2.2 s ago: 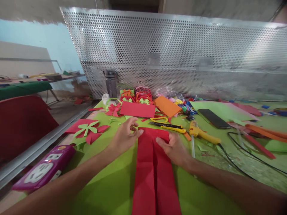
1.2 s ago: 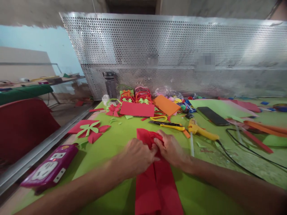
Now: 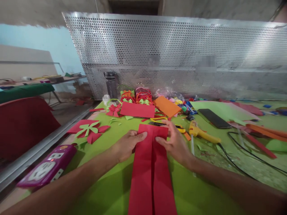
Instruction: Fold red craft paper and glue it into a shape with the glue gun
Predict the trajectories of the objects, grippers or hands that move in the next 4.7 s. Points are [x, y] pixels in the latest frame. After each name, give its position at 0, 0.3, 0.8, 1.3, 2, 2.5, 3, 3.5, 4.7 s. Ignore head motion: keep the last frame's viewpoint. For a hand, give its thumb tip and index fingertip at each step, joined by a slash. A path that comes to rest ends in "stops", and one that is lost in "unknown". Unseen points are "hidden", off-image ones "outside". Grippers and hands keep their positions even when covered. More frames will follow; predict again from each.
long folded red craft paper: [152, 167] [155, 169] [156, 167] [154, 169] [151, 174] [151, 170] [145, 176] [145, 174] [156, 180]
left hand: [150, 133]/[146, 143] [151, 134]/[150, 139] [154, 140]/[155, 139] [154, 139]/[153, 148] [154, 148]/[148, 154] [153, 142]/[145, 151] [153, 150]/[139, 152] [149, 149]/[140, 150] [141, 160]/[153, 160]
right hand: [158, 137]/[161, 121] [156, 143]/[160, 119] [158, 143]/[154, 138] [155, 146]/[155, 148] [155, 144]/[156, 145] [157, 142]/[158, 143] [158, 143]/[155, 133] [154, 145]/[154, 133] [159, 150]/[153, 155]

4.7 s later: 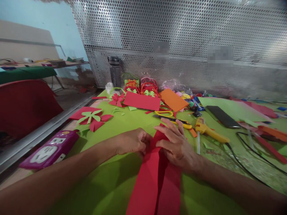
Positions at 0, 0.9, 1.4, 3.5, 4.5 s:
long folded red craft paper: [159, 173] [157, 173] [158, 173] [149, 168] [146, 171]
left hand: [144, 152]/[157, 154] [167, 145]/[154, 150] [164, 149]/[155, 149] unknown
right hand: [163, 144]/[157, 148] [163, 135]/[154, 121] [166, 135]/[161, 108] [163, 141]/[150, 117] [163, 143]/[165, 147]

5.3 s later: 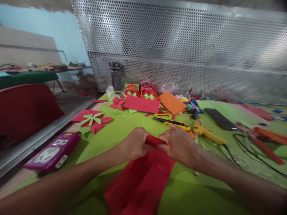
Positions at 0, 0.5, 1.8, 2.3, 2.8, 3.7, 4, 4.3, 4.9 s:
long folded red craft paper: [144, 172] [145, 174] [141, 172] [159, 147] [163, 145] [159, 158] [159, 154] stops
left hand: [153, 149]/[154, 154] [147, 148]/[142, 153] [140, 147]/[144, 149] [150, 128]/[149, 129] [150, 126]/[146, 131] [150, 141]/[142, 142] [145, 139]/[142, 136] [142, 138]/[142, 133] [145, 135]/[155, 131]
right hand: [160, 146]/[165, 149] [163, 146]/[166, 150] [166, 146]/[163, 151] [165, 120]/[180, 90] [171, 128]/[160, 111] [160, 159]/[148, 155] unknown

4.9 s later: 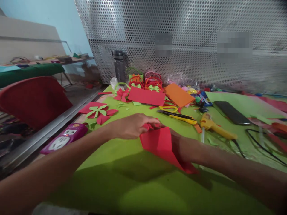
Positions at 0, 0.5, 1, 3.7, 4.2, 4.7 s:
long folded red craft paper: [162, 146] [159, 143] [157, 144] [159, 140] [157, 143] [168, 150]
left hand: [149, 128]/[160, 124] [152, 132]/[159, 122] [145, 136]/[142, 144] [135, 142]/[141, 144] [138, 169]/[146, 153] [147, 141]/[145, 147]

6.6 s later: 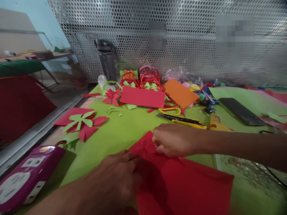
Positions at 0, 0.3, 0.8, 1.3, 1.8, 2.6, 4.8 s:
long folded red craft paper: [175, 179] [173, 174] [171, 173] [174, 173] [180, 175] [178, 172] [174, 162]
right hand: [165, 149]/[167, 154] [166, 142]/[169, 146] [164, 143]/[167, 148] [163, 142]/[168, 147] [167, 144]/[165, 143] [165, 129]/[166, 132] unknown

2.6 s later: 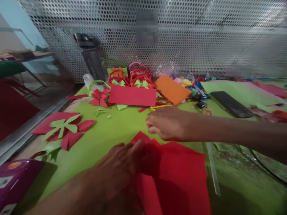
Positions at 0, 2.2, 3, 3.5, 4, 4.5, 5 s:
long folded red craft paper: [170, 174] [167, 163] [173, 183] [172, 181] [171, 180] [173, 182] [151, 189]
left hand: [133, 192]/[150, 157] outside/[139, 161] [138, 186]/[144, 164] [109, 193]/[128, 159] [122, 183]/[140, 164] [117, 176]/[136, 167] [127, 138]/[127, 126]

